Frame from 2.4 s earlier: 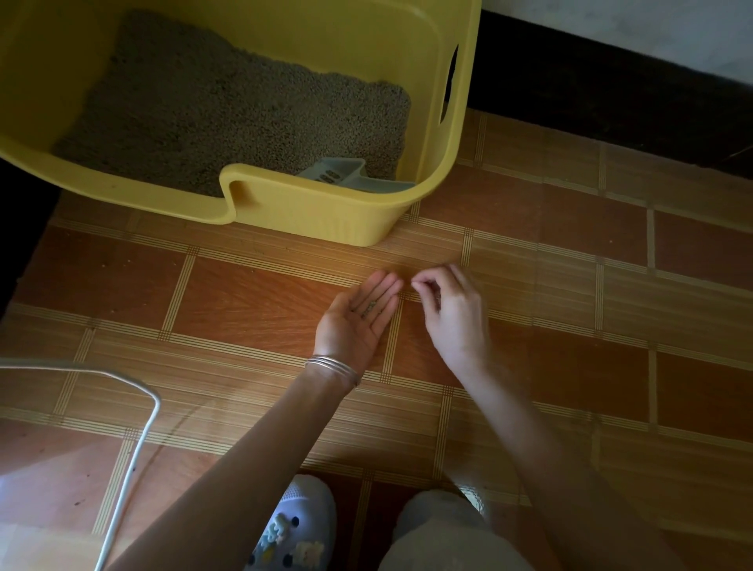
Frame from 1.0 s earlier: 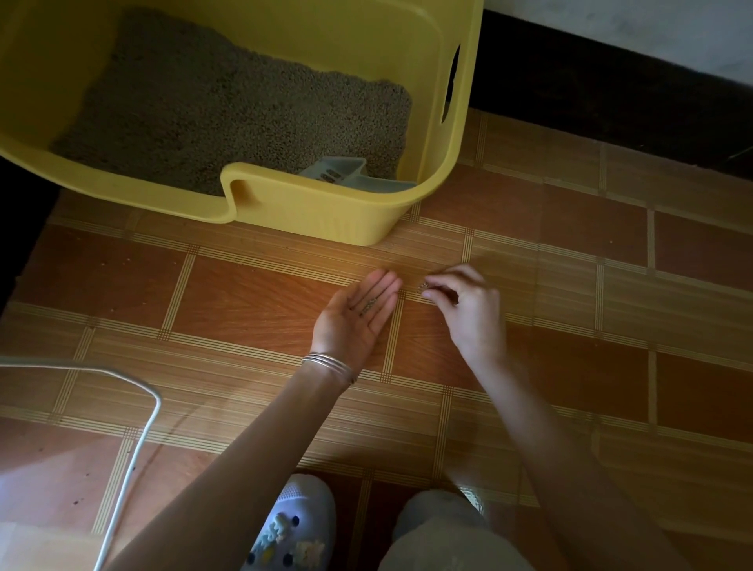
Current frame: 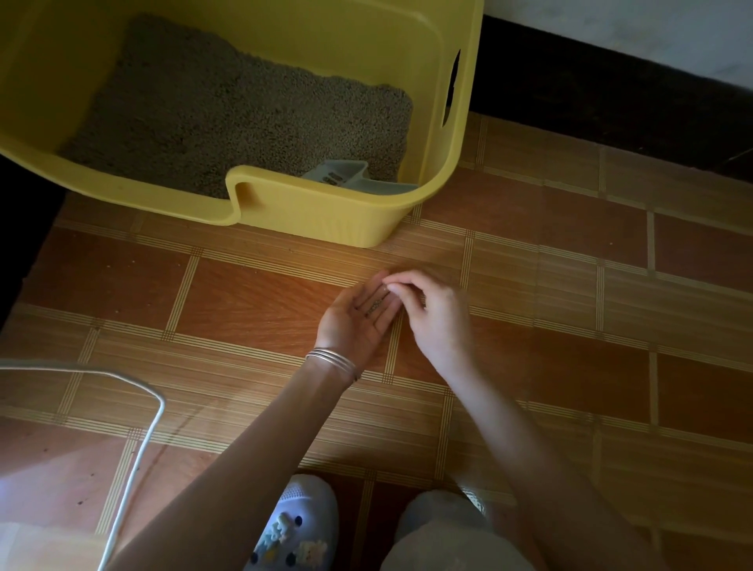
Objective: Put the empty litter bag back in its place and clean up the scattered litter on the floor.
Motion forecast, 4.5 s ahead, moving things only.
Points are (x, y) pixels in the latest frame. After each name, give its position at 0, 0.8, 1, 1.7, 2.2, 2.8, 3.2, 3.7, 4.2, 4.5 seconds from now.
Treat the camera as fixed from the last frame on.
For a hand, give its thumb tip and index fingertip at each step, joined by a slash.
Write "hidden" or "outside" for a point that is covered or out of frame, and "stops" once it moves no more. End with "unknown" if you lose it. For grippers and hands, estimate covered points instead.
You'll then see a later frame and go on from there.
right hand: (392, 280)/(387, 279) (414, 292)/(420, 289) (419, 293)/(422, 291) (426, 297)/(425, 295) (399, 283)/(396, 275) (425, 301)/(430, 293) (429, 293)/(433, 295) (414, 284)/(413, 279) (430, 295)/(420, 277) (428, 280)/(419, 263)

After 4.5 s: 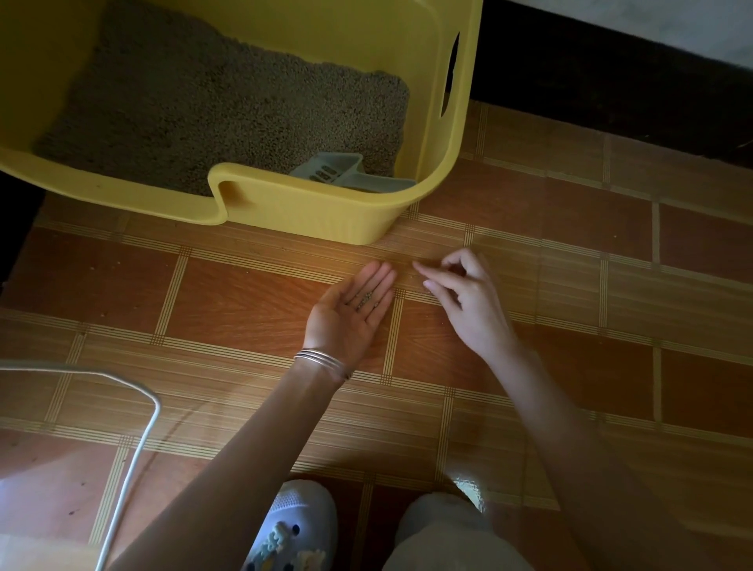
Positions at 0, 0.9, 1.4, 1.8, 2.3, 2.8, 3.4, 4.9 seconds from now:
right hand: (427, 278)/(417, 260) (436, 307)/(434, 286) (425, 299)/(430, 279) (412, 290)/(416, 284) (416, 282)/(420, 288) (413, 289)/(418, 274) (401, 292)/(404, 281) (411, 290)/(416, 284)

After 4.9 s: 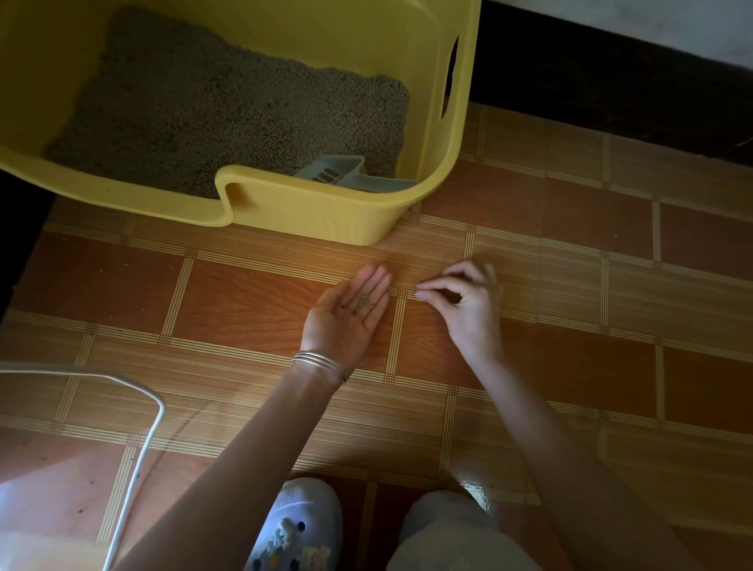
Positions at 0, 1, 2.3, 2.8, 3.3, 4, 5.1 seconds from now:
small bunch of gray litter granules: (361, 303) (392, 310) hidden hidden hidden hidden hidden
left hand: (351, 285)/(382, 270) (387, 289)/(423, 279) unknown
right hand: (413, 290)/(418, 284) (483, 314)/(487, 277) unknown

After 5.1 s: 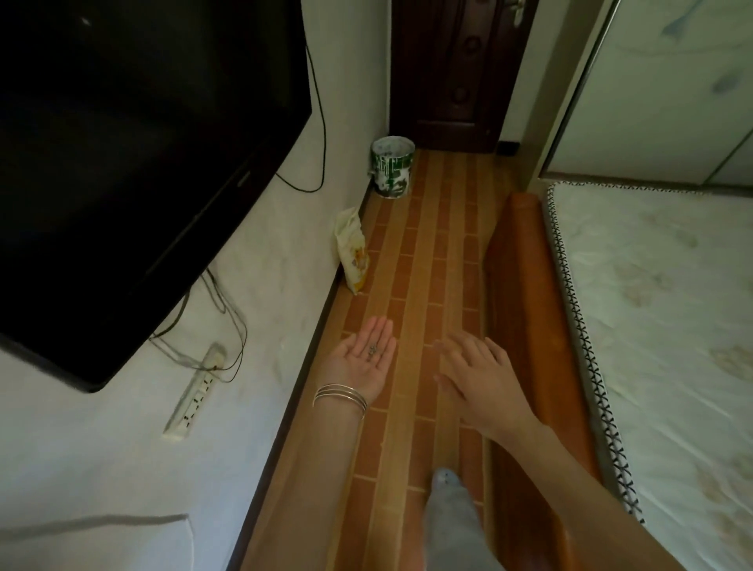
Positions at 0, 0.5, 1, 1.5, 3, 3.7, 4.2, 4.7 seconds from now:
small bunch of gray litter granules: (372, 350) (432, 225) (426, 169) (425, 117) hidden (399, 60) hidden hidden
left hand: (363, 338)/(385, 323) (425, 214)/(440, 203) (419, 163)/(430, 154) (420, 112)/(430, 105) unknown
right hand: (441, 375)/(439, 347) (485, 228)/(479, 209) (471, 161)/(467, 156) (457, 117)/(456, 115) (425, 47)/(424, 52) (416, 40)/(413, 46) (409, 54)/(406, 63) (406, 75)/(404, 76)

